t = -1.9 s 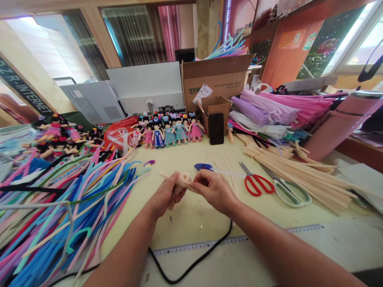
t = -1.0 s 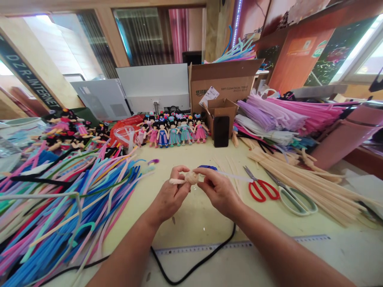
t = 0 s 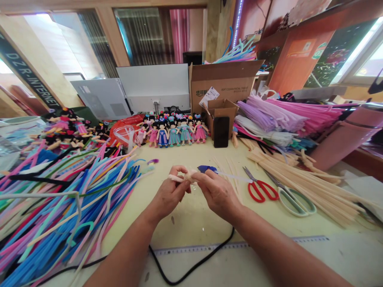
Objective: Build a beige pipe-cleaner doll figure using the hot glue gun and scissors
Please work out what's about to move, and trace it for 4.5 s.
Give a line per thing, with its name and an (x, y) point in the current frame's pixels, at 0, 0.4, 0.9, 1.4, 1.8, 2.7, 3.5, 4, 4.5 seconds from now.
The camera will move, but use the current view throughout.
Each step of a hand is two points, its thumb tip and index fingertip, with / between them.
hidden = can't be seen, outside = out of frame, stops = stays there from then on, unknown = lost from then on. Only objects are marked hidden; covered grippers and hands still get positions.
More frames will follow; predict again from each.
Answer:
beige pipe-cleaner doll figure: (188, 178) (188, 178) (187, 179) (191, 179) (192, 174) (187, 177) (171, 171) (175, 175) (176, 173)
left hand: (192, 178)/(187, 175) (191, 177)/(187, 176) (191, 174)/(184, 177) (192, 182)/(190, 179) (193, 176)/(184, 172) (191, 173)/(182, 176) (174, 167)/(170, 171) (176, 169)/(177, 171) (178, 168)/(179, 170)
right hand: (200, 182)/(189, 178) (200, 183)/(188, 181) (195, 185)/(193, 178) (191, 183)/(195, 178) (193, 180)/(196, 176) (194, 182)/(199, 179) (208, 180)/(212, 178) (206, 171)/(207, 176) (204, 176)/(208, 183)

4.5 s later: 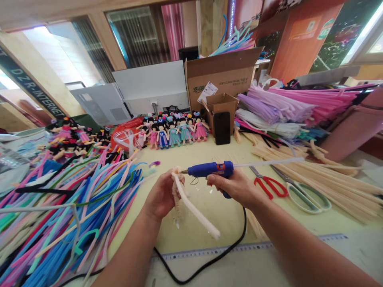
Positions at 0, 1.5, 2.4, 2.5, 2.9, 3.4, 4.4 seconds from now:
left hand: (177, 170)/(180, 172) (175, 172)/(178, 175) (173, 171)/(178, 176) (174, 172)/(178, 176) (174, 173)/(174, 179) (172, 171)/(176, 179) (172, 172)/(179, 177)

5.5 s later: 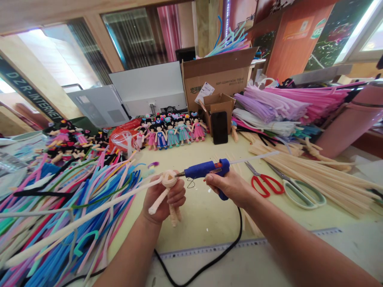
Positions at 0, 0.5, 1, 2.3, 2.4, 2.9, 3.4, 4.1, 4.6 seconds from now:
beige pipe-cleaner doll figure: (169, 180) (170, 180) (169, 180) (169, 180) (169, 180) (169, 180) (167, 179) (167, 175) (182, 180)
left hand: (170, 172)/(178, 177) (169, 174)/(175, 184) (169, 173)/(177, 176) (168, 172)/(177, 177) (168, 172)/(177, 176) (168, 174)/(177, 177) (166, 173)/(172, 181) (168, 169)/(167, 173) (182, 175)/(177, 178)
right hand: (200, 178)/(210, 184) (202, 175)/(208, 181) (201, 178)/(206, 186) (201, 179)/(211, 184) (201, 179)/(212, 184) (201, 178)/(210, 184) (204, 169)/(208, 179) (213, 183)/(225, 186) (188, 199)/(192, 195)

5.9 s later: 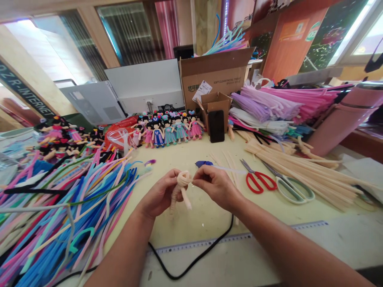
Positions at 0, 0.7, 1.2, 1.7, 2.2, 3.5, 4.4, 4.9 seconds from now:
beige pipe-cleaner doll figure: (183, 181) (189, 176) (186, 176) (185, 176) (185, 177) (189, 178) (185, 177) (181, 175)
left hand: (184, 180)/(182, 180) (194, 184)/(193, 184) (188, 172)/(186, 188) (186, 171)/(184, 183) (186, 172)/(184, 184) (192, 185)/(182, 179) (189, 175)/(180, 177) (183, 173)/(175, 177)
right hand: (193, 181)/(196, 184) (192, 176)/(203, 179) (189, 180)/(199, 182) (191, 179)/(197, 180) (192, 179)/(198, 179) (190, 178)/(192, 176) (185, 178)/(191, 178) (187, 184)/(185, 174)

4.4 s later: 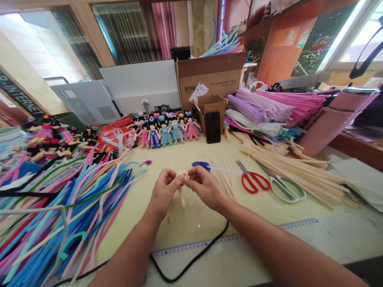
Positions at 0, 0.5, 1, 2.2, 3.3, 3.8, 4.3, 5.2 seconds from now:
beige pipe-cleaner doll figure: (182, 178) (178, 176) (163, 171) (165, 174) stops
left hand: (185, 176)/(176, 178) (180, 174)/(172, 178) (165, 166)/(164, 171) (165, 168)/(164, 175) (168, 170)/(169, 175) stops
right hand: (181, 179)/(187, 179) (183, 185)/(182, 175) (185, 182)/(186, 184) (201, 171)/(200, 172) (193, 180)/(194, 182) (192, 180)/(195, 183) (191, 180)/(193, 181) (190, 180)/(191, 180)

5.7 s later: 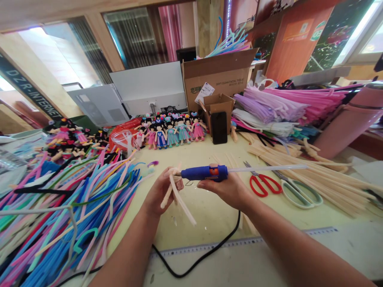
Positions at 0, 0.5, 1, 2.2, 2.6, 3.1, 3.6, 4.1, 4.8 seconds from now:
blue hot glue gun: (205, 173) (209, 167) (207, 168) (207, 168) (207, 169) (211, 162) (209, 169) stops
right hand: (193, 185)/(205, 183) (201, 175)/(208, 180) (201, 175)/(205, 182) (197, 175)/(212, 182) (197, 176)/(207, 182) (206, 166)/(207, 174) (208, 179)/(217, 179) (183, 206)/(189, 198) (194, 185)/(196, 191)

